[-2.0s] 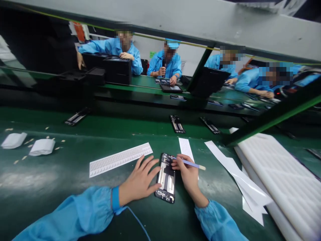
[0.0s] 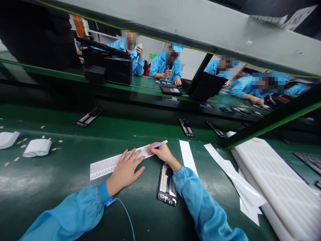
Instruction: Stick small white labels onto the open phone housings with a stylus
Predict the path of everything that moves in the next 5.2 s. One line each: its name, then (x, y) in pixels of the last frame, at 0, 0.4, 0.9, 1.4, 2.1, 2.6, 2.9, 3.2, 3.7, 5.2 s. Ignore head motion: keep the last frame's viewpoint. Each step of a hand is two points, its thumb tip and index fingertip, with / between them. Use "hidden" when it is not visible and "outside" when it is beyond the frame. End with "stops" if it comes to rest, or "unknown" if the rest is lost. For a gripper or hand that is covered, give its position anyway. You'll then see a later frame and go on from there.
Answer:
purple tweezer-like stylus: (159, 145) (165, 146) (197, 209) (193, 211) stops
left hand: (143, 167)/(144, 157) (142, 166)/(144, 157) (162, 207)/(166, 203) (161, 206)/(164, 203) (161, 207)/(168, 200) (161, 206)/(169, 199) stops
right hand: (148, 148)/(148, 149) (153, 146)/(153, 146) (181, 200)/(178, 200) (176, 201)/(174, 200) (177, 201)/(175, 199) (177, 200)/(175, 199) (176, 200)/(174, 199) (178, 200)/(176, 196) (175, 201)/(172, 201) (178, 200)/(175, 200)

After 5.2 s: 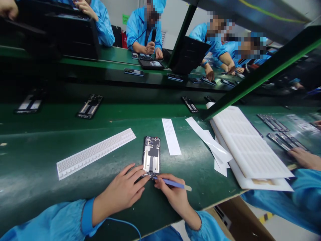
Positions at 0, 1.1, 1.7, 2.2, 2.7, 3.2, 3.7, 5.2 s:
purple tweezer-like stylus: (173, 183) (194, 175) (186, 139) (194, 136) (187, 136) (188, 136) (188, 136) (159, 136)
open black phone housing: (151, 158) (152, 160) (147, 110) (156, 99) stops
open black phone housing: (90, 106) (90, 106) (90, 106) (110, 102) (128, 124) (149, 151) stops
left hand: (143, 187)/(151, 178) (153, 191)/(157, 177) (150, 121)/(150, 122) (120, 107)/(114, 97) unknown
right hand: (158, 178)/(157, 178) (177, 164)/(176, 160) (179, 135)/(175, 135) (183, 131)/(181, 134) (177, 133)/(175, 135) (177, 133)/(175, 135) (177, 133)/(174, 135) (148, 135)/(148, 136)

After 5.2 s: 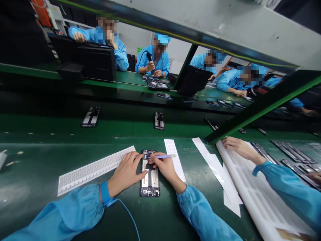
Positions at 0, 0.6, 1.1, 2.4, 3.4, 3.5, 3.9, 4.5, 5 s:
purple tweezer-like stylus: (162, 157) (162, 157) (138, 150) (177, 204) (173, 204) (173, 204) (173, 204) (172, 203) (171, 206)
left hand: (145, 170)/(145, 156) (133, 182)/(135, 172) (120, 176)/(123, 160) (129, 196)/(136, 189) (140, 211)/(147, 201) (140, 210)/(147, 202) (142, 209)/(148, 195) (143, 208)/(151, 195) (142, 208)/(147, 194)
right hand: (151, 155)/(151, 156) (149, 155)/(150, 153) (127, 152)/(128, 154) (160, 190)/(159, 189) (158, 194)/(156, 193) (158, 194)/(156, 192) (159, 194)/(156, 192) (158, 194)/(157, 190) (156, 197)/(154, 195)

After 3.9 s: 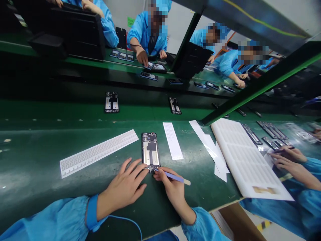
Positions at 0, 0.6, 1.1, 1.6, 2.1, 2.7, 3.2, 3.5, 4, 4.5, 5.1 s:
purple tweezer-like stylus: (173, 177) (172, 176) (172, 178) (171, 175) (175, 163) (190, 148) (189, 144) (191, 143) (198, 139) (192, 138) (190, 139)
open black phone housing: (150, 153) (150, 153) (150, 153) (150, 153) (150, 153) (151, 150) (155, 146) (159, 141) (169, 103) (180, 102) (180, 102)
open black phone housing: (112, 102) (112, 102) (112, 102) (112, 102) (112, 102) (112, 102) (112, 102) (112, 102) (112, 102) (147, 96) (158, 150)
left hand: (145, 183)/(150, 172) (146, 182)/(152, 172) (145, 182)/(149, 171) (144, 182)/(151, 171) (152, 181)/(153, 169) (167, 176)/(166, 163) (160, 156)/(163, 148) (158, 153)/(161, 149) (167, 105)/(164, 102) (145, 102)/(143, 98) (165, 160)/(165, 148)
right hand: (160, 170)/(157, 169) (159, 170)/(157, 168) (157, 173)/(156, 171) (156, 171)/(154, 171) (165, 158)/(163, 160) (180, 143)/(177, 143) (182, 139)/(177, 141) (184, 138)/(179, 140) (191, 132)/(188, 133) (184, 133)/(181, 135) (181, 135)/(179, 138)

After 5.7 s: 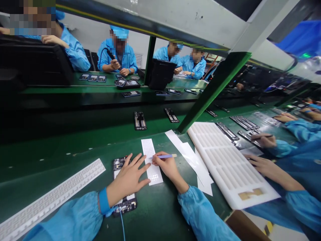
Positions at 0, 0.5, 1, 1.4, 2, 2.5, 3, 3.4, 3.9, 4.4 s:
purple tweezer-like stylus: (165, 157) (166, 156) (154, 158) (135, 164) (134, 164) (134, 164) (136, 163) (98, 168) (97, 168) (113, 171)
left hand: (149, 181)/(152, 164) (149, 180)/(152, 165) (120, 184)/(116, 163) (122, 186)/(117, 162) (119, 186)/(118, 169) (119, 186)/(117, 169) (85, 207)/(89, 194) (77, 205)/(83, 186) (77, 204)/(82, 186) (72, 204)/(79, 187)
right hand: (153, 155)/(153, 158) (153, 155)/(153, 156) (142, 157)/(142, 158) (122, 167)/(123, 167) (121, 168)/(122, 169) (120, 168)/(122, 168) (121, 165)/(125, 163) (78, 177)/(87, 176) (77, 177)/(85, 177) (94, 176)/(100, 173)

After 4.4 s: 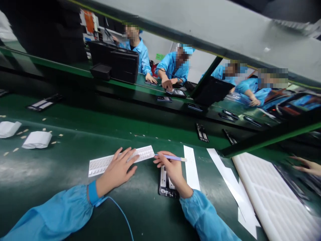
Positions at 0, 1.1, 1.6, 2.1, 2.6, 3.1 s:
purple tweezer-like stylus: (172, 157) (193, 204) (193, 203) (197, 204) (191, 203) (197, 202)
left hand: (135, 166)/(140, 157) (159, 202)/(168, 191) (159, 202)/(171, 192) (161, 203)/(168, 193) (161, 203)/(166, 192) (159, 202)/(169, 193)
right hand: (159, 154)/(158, 154) (178, 194)/(174, 193) (178, 194)/(174, 193) (180, 193)/(180, 189) (174, 195)/(173, 194) (181, 191)/(179, 193)

